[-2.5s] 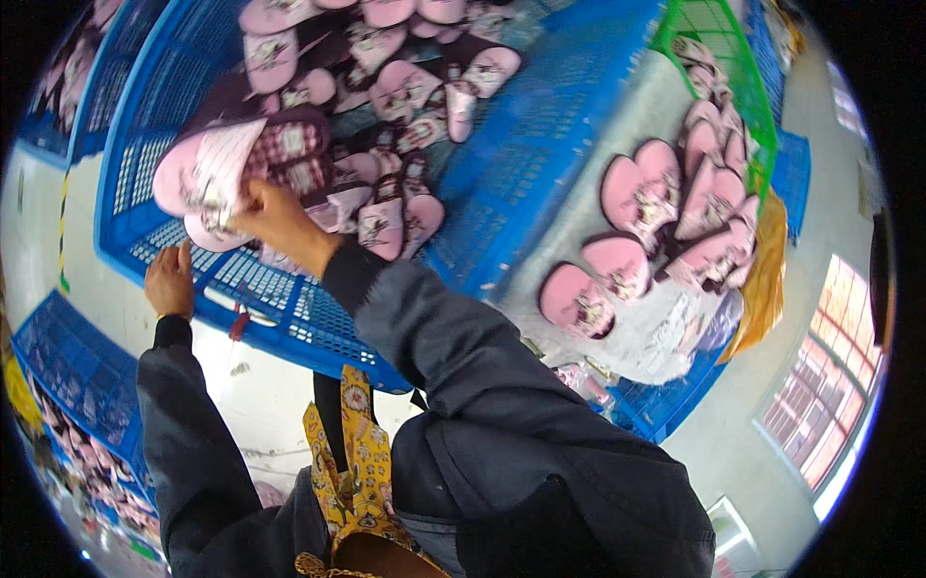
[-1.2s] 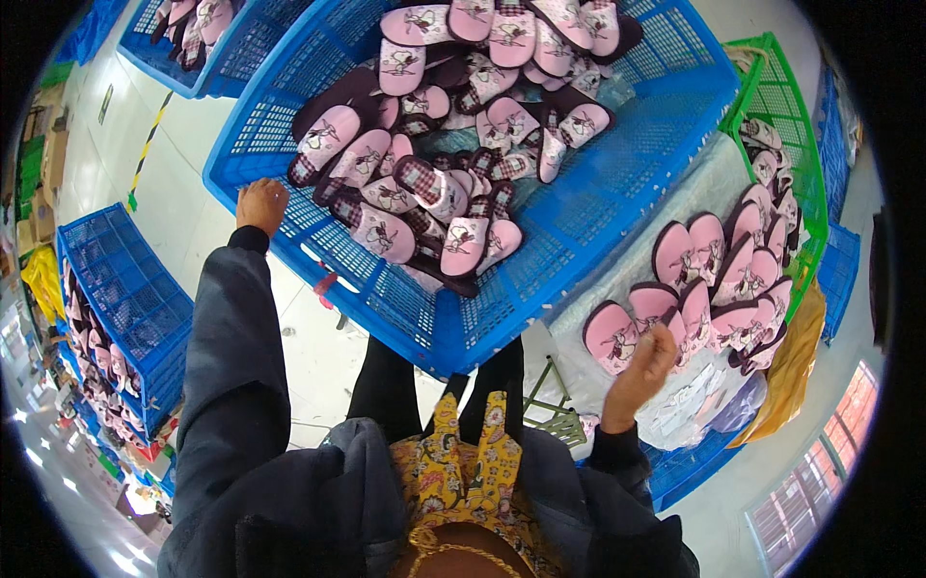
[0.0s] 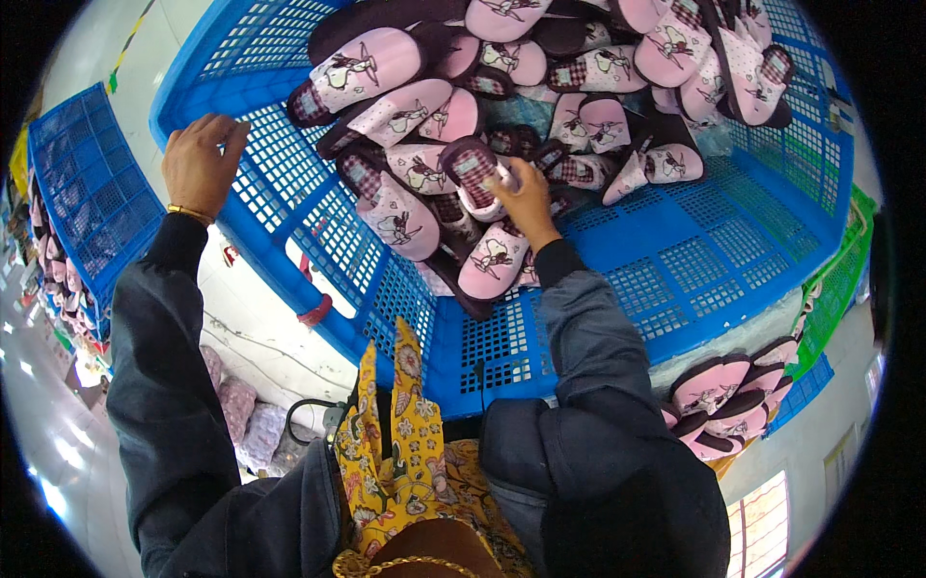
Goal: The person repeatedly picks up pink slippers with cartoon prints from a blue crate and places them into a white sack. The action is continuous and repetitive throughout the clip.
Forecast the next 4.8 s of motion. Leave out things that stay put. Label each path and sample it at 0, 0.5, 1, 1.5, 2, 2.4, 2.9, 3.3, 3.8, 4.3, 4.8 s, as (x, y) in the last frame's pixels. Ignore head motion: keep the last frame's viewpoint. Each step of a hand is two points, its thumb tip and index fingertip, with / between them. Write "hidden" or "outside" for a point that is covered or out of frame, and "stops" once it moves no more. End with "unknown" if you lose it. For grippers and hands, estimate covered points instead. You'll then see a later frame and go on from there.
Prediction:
pink cartoon slipper: (475, 176) (442, 236) (463, 224) (463, 224) (463, 224) (471, 216) (514, 268) (368, 216) (405, 197) (405, 212) (570, 546)
pink cartoon slipper: (576, 171) (576, 171) (569, 177) (601, 172) (499, 171) (433, 198) (433, 198) (433, 198) (458, 184) (479, 193) (637, 552)
left hand: (242, 128)/(233, 131) (238, 128)/(232, 129) (235, 128)/(226, 128) (241, 125)/(232, 127) (243, 123)/(233, 125) (246, 124)/(236, 124) (247, 123)/(238, 124) (248, 121)/(239, 123) (250, 121)/(241, 123) (247, 112)/(235, 117) (316, 156)/(311, 153)
right hand: (489, 181)/(507, 159) (456, 214)/(455, 189) (554, 165)/(553, 156) (619, 213)/(624, 209) (504, 216)/(498, 210) (490, 212)/(503, 195) (536, 266)/(536, 251) (401, 225)/(391, 214) (430, 218)/(453, 204) (455, 215)/(455, 211) (576, 493)/(593, 496)

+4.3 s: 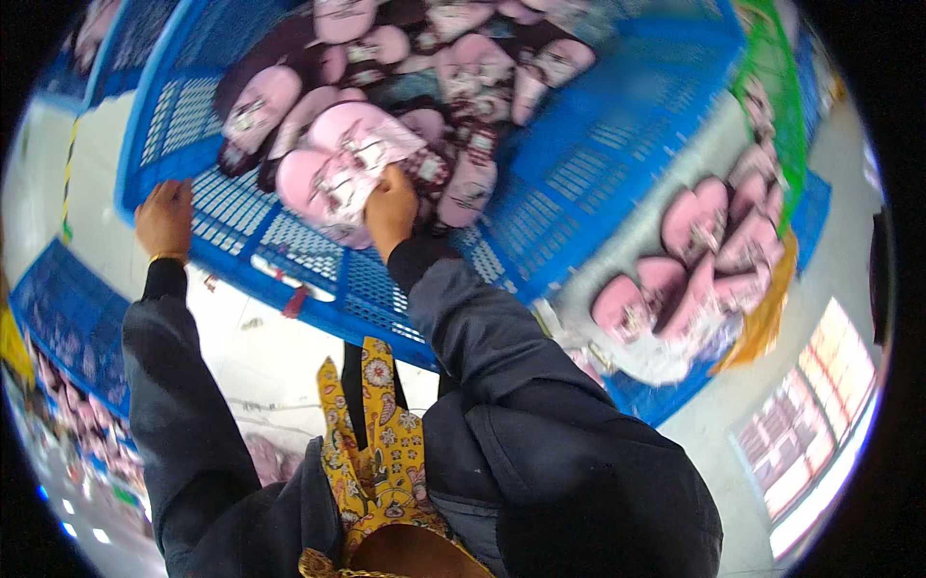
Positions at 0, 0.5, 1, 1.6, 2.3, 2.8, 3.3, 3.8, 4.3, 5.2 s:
pink cartoon slipper: (330, 191) (638, 427) (657, 343) stops
pink cartoon slipper: (373, 144) (702, 386) (688, 322) stops
pink cartoon slipper: (411, 135) (411, 135) (411, 135) (411, 135) (411, 135) (411, 132) (434, 115) (288, 152) (292, 145) (538, 295)
pink cartoon slipper: (255, 116) (255, 116) (255, 116) (255, 116) (255, 116) (255, 116) (255, 116) (255, 116) (259, 118) (551, 220)
left hand: (188, 182)/(181, 191) (254, 193)/(250, 194) (291, 247)/(291, 241) (301, 222)/(292, 224) (204, 191)/(196, 201) (207, 196)/(200, 204) (212, 192)/(206, 201) (216, 194)/(209, 202) (278, 140)/(254, 148) (498, 265)/(492, 266)
right hand: (382, 184)/(381, 182) (618, 374)/(635, 367) (653, 324)/(659, 315) (602, 360)/(600, 361) (423, 177)/(424, 174) (421, 128)/(425, 132) (487, 119)/(483, 117) (328, 151)/(354, 134) (313, 169)/(331, 138) (453, 329)/(458, 312)

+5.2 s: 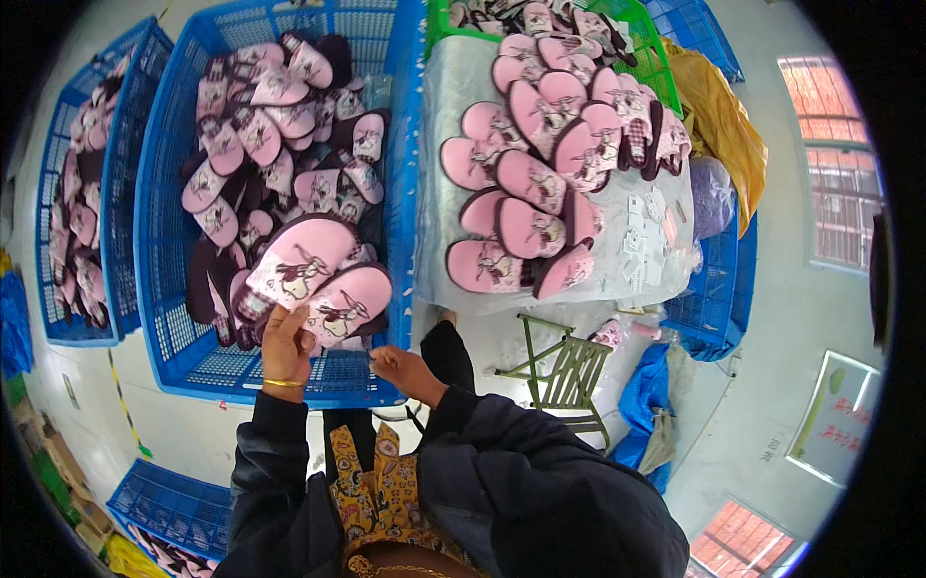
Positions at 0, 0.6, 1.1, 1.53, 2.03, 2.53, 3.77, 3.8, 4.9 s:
pink cartoon slipper: (337, 308) (632, 157) (578, 148) stops
pink cartoon slipper: (297, 267) (618, 102) (571, 98) stops
pink cartoon slipper: hidden hidden hidden hidden (286, 284) (303, 268) (325, 279) (323, 280) (291, 300)
pink cartoon slipper: hidden hidden hidden hidden (250, 283) (250, 283) (250, 283) (250, 283) (261, 265)
left hand: (302, 308)/(296, 310) (616, 122)/(609, 126) (546, 126)/(515, 101) (261, 320)/(252, 315) (196, 358)/(190, 355) (186, 359)/(182, 361) stops
right hand: (372, 368)/(376, 356) (496, 347)/(496, 342) (498, 353)/(499, 348) (431, 365)/(432, 356) (305, 331)/(307, 327) (291, 246)/(298, 237) (367, 303)/(366, 310) (365, 305)/(363, 312) (288, 244)/(292, 230)

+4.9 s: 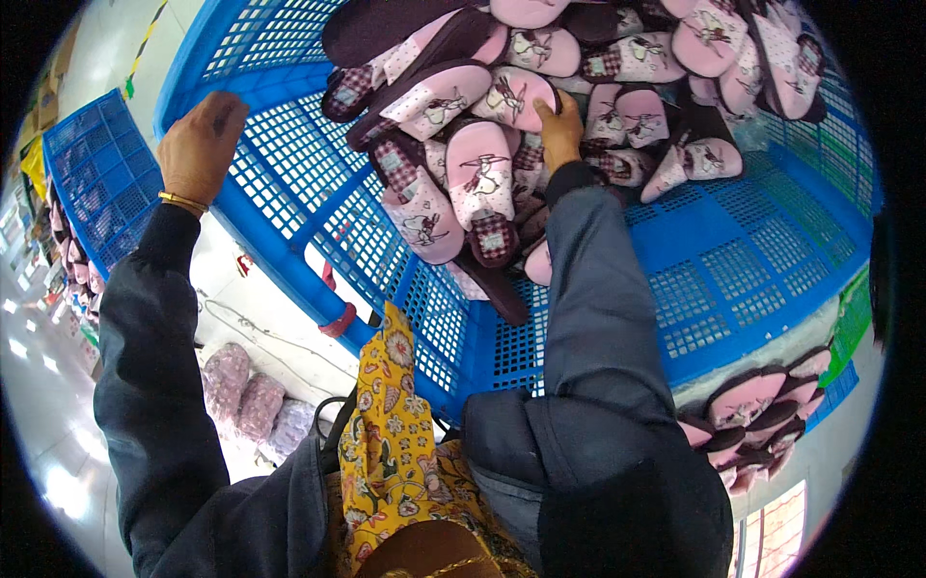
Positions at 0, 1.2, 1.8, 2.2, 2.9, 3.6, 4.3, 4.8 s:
pink cartoon slipper: (482, 191) (482, 191) (482, 191) (481, 185) (599, 437) (680, 465) (694, 499) (694, 499)
pink cartoon slipper: (514, 98) (583, 153) (617, 160) (534, 161) (706, 415) (712, 465) (724, 497) (724, 497)
left hand: (247, 101)/(241, 97) (242, 106)/(235, 104) (245, 107)/(238, 107) (245, 108)/(239, 109) (279, 94)/(278, 85) (421, 251)/(419, 237) (317, 171)/(313, 157) (307, 180)/(300, 174)
right hand: (546, 102)/(563, 94) (572, 167)/(578, 162) (614, 174)/(623, 180) (513, 195)/(521, 182) (611, 400)/(634, 396) (683, 464)/(693, 460) (583, 364)/(585, 354) (579, 168)/(569, 163)

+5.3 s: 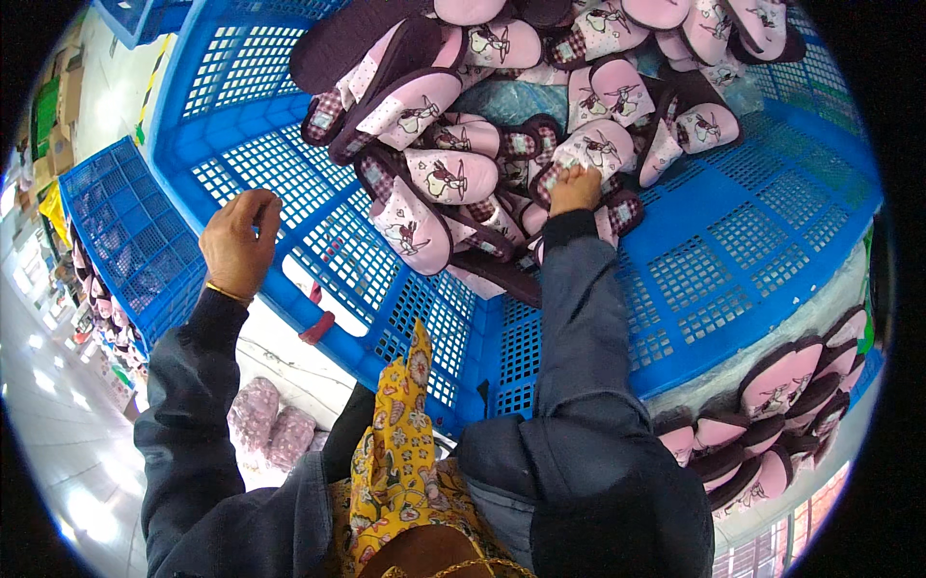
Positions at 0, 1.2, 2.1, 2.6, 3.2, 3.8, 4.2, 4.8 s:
pink cartoon slipper: (583, 159) (595, 144) (618, 118) (608, 136) (510, 179) (438, 210) (400, 219) (442, 199)
pink cartoon slipper: (660, 147) (660, 147) (666, 122) (656, 116) (610, 308) (567, 270) (477, 239) (569, 222)
left hand: (273, 209)/(269, 206) (267, 210)/(263, 208) (260, 211)/(255, 211) (260, 208)/(256, 207) (459, 216)/(452, 174) (434, 275)/(429, 226) (414, 263)/(386, 238) (288, 217)/(279, 191)
right hand: (565, 165)/(571, 165) (592, 131)/(598, 136) (630, 129)/(658, 134) (637, 133)/(642, 134) (535, 266)/(544, 233) (593, 265)/(605, 243) (486, 244)/(505, 225) (540, 200)/(541, 189)

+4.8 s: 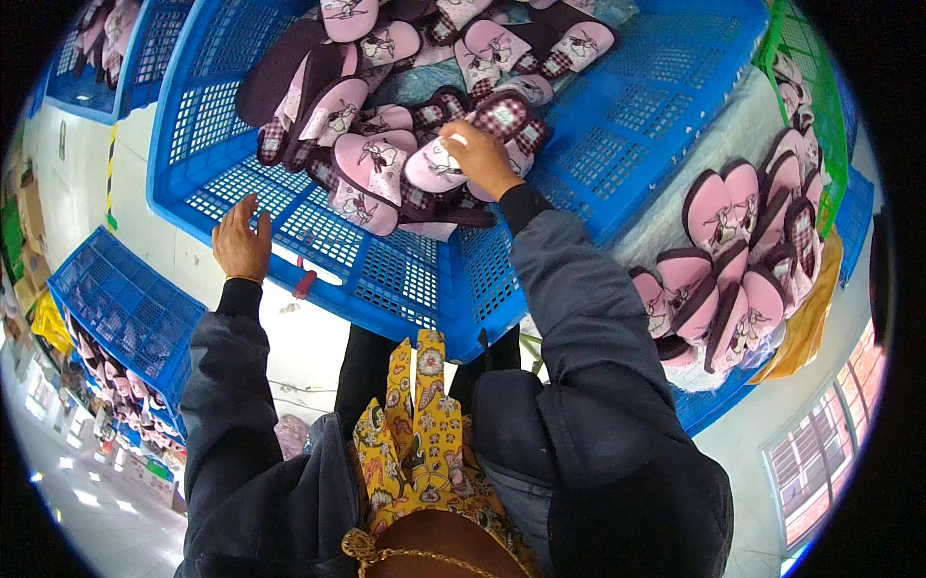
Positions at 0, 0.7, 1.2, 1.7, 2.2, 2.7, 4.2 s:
pink cartoon slipper: (463, 143) (489, 124) (460, 152) (532, 105) (486, 204) (520, 288) (804, 323)
pink cartoon slipper: hidden (447, 110) (448, 109) (459, 71) (385, 161) (477, 198) (816, 297)
left hand: (264, 215)/(253, 197) (264, 220)/(258, 208) (260, 222)/(254, 208) (266, 218)/(257, 209) (318, 176)/(326, 163) (383, 231)/(372, 197) (386, 242)/(378, 235)
right hand: (446, 141)/(446, 134) (482, 100)/(487, 102) (438, 123)/(453, 102) (505, 67)/(520, 67) (482, 156)/(491, 129) (483, 280)/(510, 225) (802, 302)/(801, 297)

